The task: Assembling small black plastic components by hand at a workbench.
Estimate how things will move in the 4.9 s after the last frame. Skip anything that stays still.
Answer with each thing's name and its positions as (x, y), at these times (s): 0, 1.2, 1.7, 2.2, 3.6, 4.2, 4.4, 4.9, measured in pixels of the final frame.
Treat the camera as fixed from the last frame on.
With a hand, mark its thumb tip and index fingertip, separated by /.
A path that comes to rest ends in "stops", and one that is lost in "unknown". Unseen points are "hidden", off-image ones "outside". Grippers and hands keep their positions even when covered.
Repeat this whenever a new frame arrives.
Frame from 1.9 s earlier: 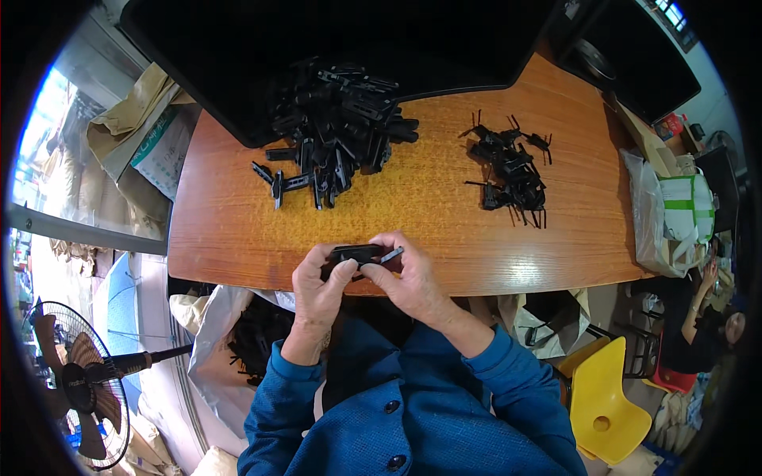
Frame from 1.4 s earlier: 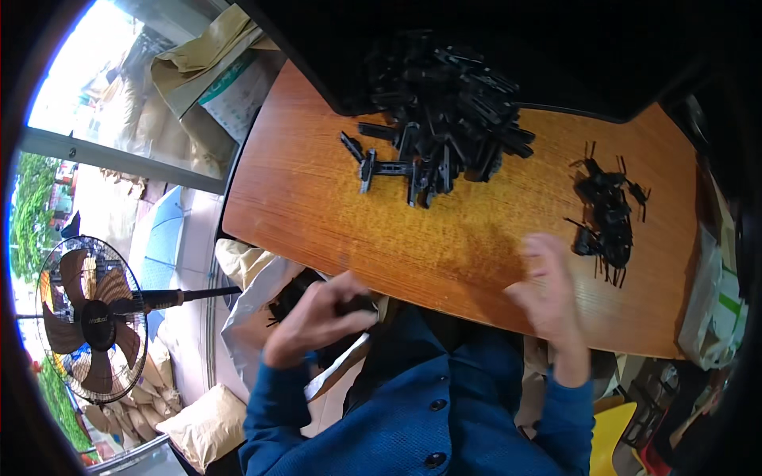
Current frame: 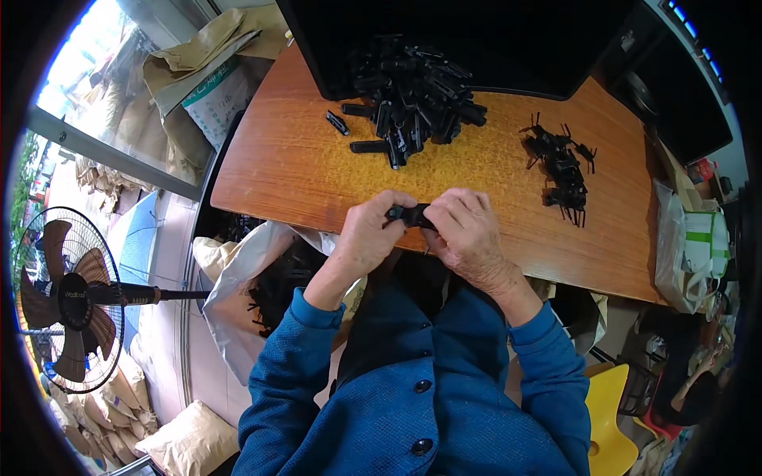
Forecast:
black oblong plastic housing: (401, 214) (423, 203) (328, 141) hidden (399, 279) (387, 281) (383, 282) (373, 284)
black plastic lever with prongs: (424, 217) (426, 221) (337, 180) (316, 181) hidden hidden hidden hidden
black oblong plastic housing: (337, 121) (337, 121) (337, 121) (332, 139) (428, 244) (434, 227) (412, 229) (381, 242)
black plastic lever with prongs: hidden hidden hidden (540, 156) (440, 259) (455, 233) (426, 241) (395, 251)
left hand: (397, 225)/(406, 204) (417, 219)/(418, 204) (334, 146)/(335, 142) (325, 145)/(330, 131) (427, 220)/(428, 236) (438, 237)/(432, 228) (406, 239)/(405, 223) (373, 254)/(375, 241)
right hand: (434, 229)/(432, 213) (422, 228)/(427, 215) (542, 171)/(531, 151) (539, 160)/(535, 151) (453, 261)/(445, 236) (447, 239)/(443, 226) (418, 256)/(429, 219) (387, 265)/(391, 245)

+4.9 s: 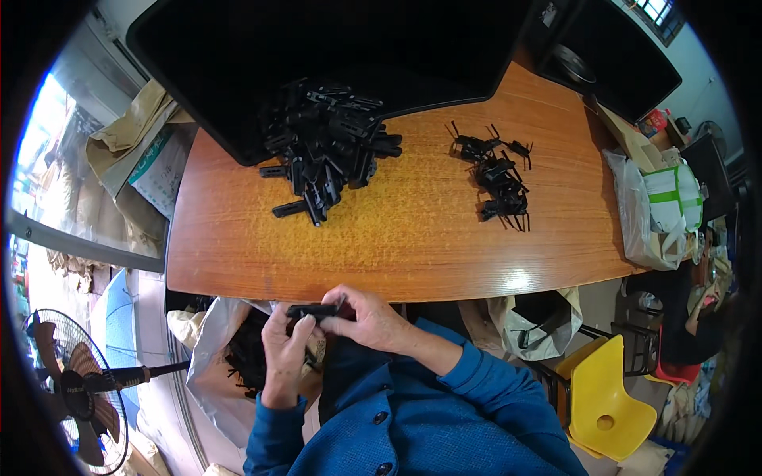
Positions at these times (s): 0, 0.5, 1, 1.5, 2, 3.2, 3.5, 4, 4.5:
black oblong plastic housing: (289, 208) (289, 208) (281, 206) (325, 273) (370, 308) (338, 261) (347, 248) (284, 228) (289, 242)
black plastic lever with prongs: (519, 149) (524, 154) (527, 162) (382, 282) (369, 324) (353, 272) (365, 259) (293, 268) (297, 279)
left hand: (310, 319)/(310, 306) (254, 318)/(247, 313) (282, 221)/(277, 216) (325, 277)/(320, 264) (357, 307)/(362, 305) (338, 269)/(338, 252) (343, 253)/(343, 241) (298, 221)/(291, 219) (307, 243)/(293, 217)
right hand: (324, 327)/(325, 307) (532, 160)/(535, 147) (529, 170)/(529, 162) (397, 292)/(390, 275) (384, 329)/(375, 315) (362, 280)/(370, 249) (354, 271)/(360, 258) (468, 134)/(464, 116) (449, 144)/(446, 123)

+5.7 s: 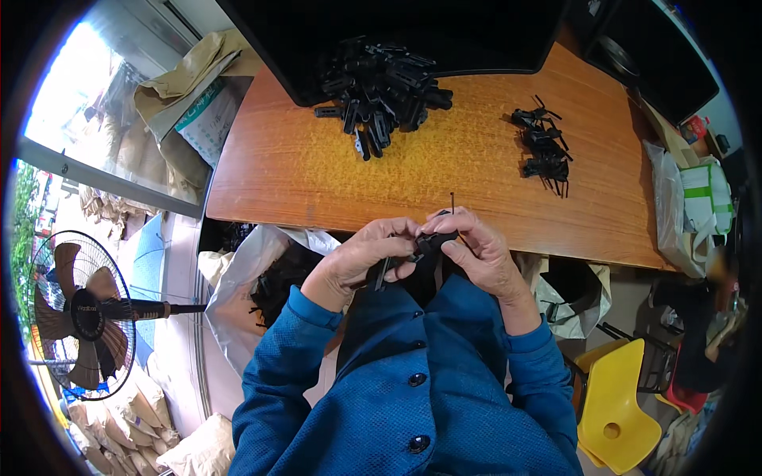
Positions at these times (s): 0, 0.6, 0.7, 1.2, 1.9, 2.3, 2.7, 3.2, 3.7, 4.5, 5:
black oblong plastic housing: (379, 274) (393, 282) (400, 281) (381, 275) hidden hidden hidden hidden hidden hidden hidden
black oblong plastic housing: (417, 248) (405, 230) (400, 227) (371, 226) (353, 235) (262, 259) hidden hidden hidden hidden hidden
black plastic lever with prongs: (436, 240) (427, 235) (423, 234) (394, 230) (375, 231) hidden hidden hidden hidden hidden hidden
black oblong plastic housing: (363, 144) (363, 144) (363, 144) (363, 144) (363, 144) (363, 144) (364, 144) (355, 155) (392, 198) (402, 220) (407, 235)
black plastic lever with prongs: hidden hidden hidden hidden hidden hidden hidden (530, 141) (427, 185) (424, 225) (429, 237)
left hand: (413, 249)/(423, 244) (411, 235)/(426, 235) (410, 234)/(422, 231) (383, 229)/(394, 227) (355, 242)/(356, 237) (264, 265)/(259, 250) (353, 160)/(363, 149) (345, 149)/(351, 157) (386, 195)/(390, 189) (395, 204)/(406, 205) (412, 216)/(404, 227)
right hand: (442, 250)/(437, 234) (427, 242)/(424, 229) (422, 241)/(421, 229) (391, 240)/(385, 222) (369, 246)/(374, 228) (514, 191)/(516, 166) (551, 160)/(549, 146) (532, 135)/(529, 137) (437, 197)/(437, 178) (440, 230)/(431, 217) (437, 254)/(422, 241)

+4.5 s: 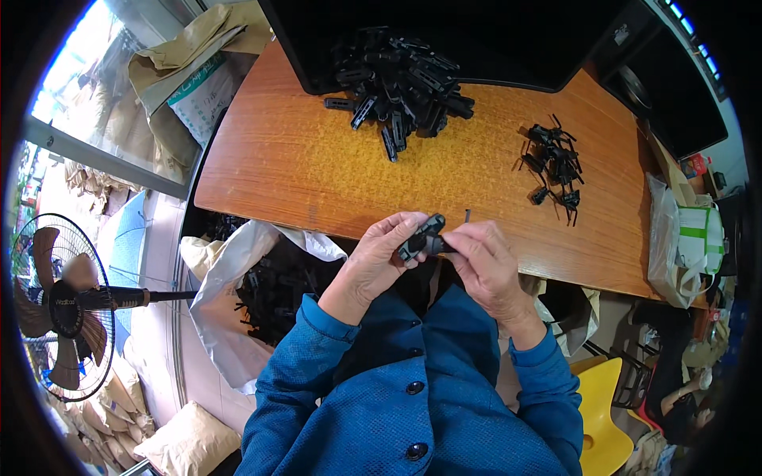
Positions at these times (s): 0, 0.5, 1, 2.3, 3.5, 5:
black oblong plastic housing: (420, 238) (421, 253) (420, 231) (319, 268) hidden hidden
left hand: (411, 217)/(422, 219) (425, 229)/(415, 240) (424, 235)/(427, 226) (330, 268)/(326, 254) (365, 214)/(359, 200) (457, 184)/(454, 175)
right hand: (456, 251)/(451, 238) (447, 272)/(435, 259) (438, 254)/(437, 239) (390, 283)/(394, 244) (544, 341)/(545, 332) (506, 192)/(498, 184)

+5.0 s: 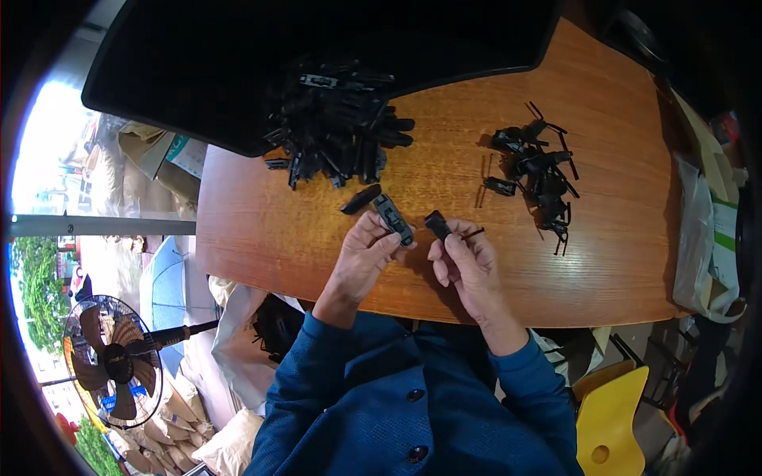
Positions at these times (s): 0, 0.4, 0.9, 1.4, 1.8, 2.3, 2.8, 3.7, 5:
black oblong plastic housing: (393, 219) (420, 223) (377, 273) (371, 300) (348, 234) (352, 217) (383, 319) hidden hidden
black plastic lever with prongs: (441, 227) (436, 236) (396, 283) (392, 311) (357, 277) (354, 255) hidden hidden hidden
black oblong plastic housing: (360, 199) (360, 199) (360, 199) (360, 199) (361, 197) (373, 199) (398, 256) (339, 279) hidden
black plastic lever with prongs: (499, 186) (499, 186) (499, 186) (499, 186) (494, 182) (468, 201) (425, 267) (358, 285) hidden
left hand: (395, 234)/(391, 225) (429, 242)/(427, 230) (379, 281)/(377, 261) (370, 309)/(369, 290) (364, 231)/(361, 228) (373, 210)/(367, 203) (405, 282)/(397, 271) (328, 287)/(329, 269) (346, 203)/(346, 182)
right hand: (451, 238)/(446, 225) (446, 241)/(437, 229) (393, 291)/(394, 276) (380, 316)/(391, 302) (481, 227)/(476, 195) (469, 210)/(475, 187) (416, 281)/(431, 269) (347, 295)/(360, 288) (553, 227)/(556, 213)

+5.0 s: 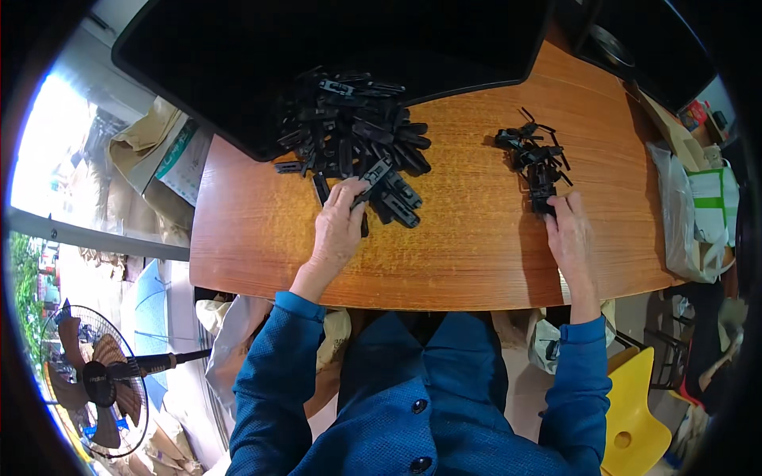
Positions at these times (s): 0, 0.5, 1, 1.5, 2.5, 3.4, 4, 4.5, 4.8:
black oblong plastic housing: hidden hidden hidden hidden (413, 240) (413, 238) (338, 230) (364, 251) (382, 265)
black plastic lever with prongs: (543, 206) (540, 208) (478, 217) (461, 227) (422, 257) (431, 249) (346, 273) hidden hidden
black oblong plastic housing: hidden hidden hidden hidden (364, 206) (364, 206) (364, 206) (368, 199) (404, 215)
black plastic lever with prongs: hidden hidden hidden hidden (535, 195) (535, 195) (536, 196) (530, 207) (458, 237)
left hand: (365, 204)/(366, 183) (338, 187)/(340, 183) (367, 187)/(373, 178) (371, 198)/(364, 180) (401, 259)/(410, 232) (413, 241)/(410, 222) (350, 221)/(351, 215) (370, 190)/(365, 194) (403, 221)/(402, 222)
right hand: (556, 216)/(557, 202) (538, 205)/(540, 195) (486, 239)/(486, 221) (472, 231)/(467, 223) (434, 267)/(427, 245) (423, 256)/(434, 234) (532, 213)/(540, 192) (537, 217)/(536, 208) (470, 237)/(461, 231)

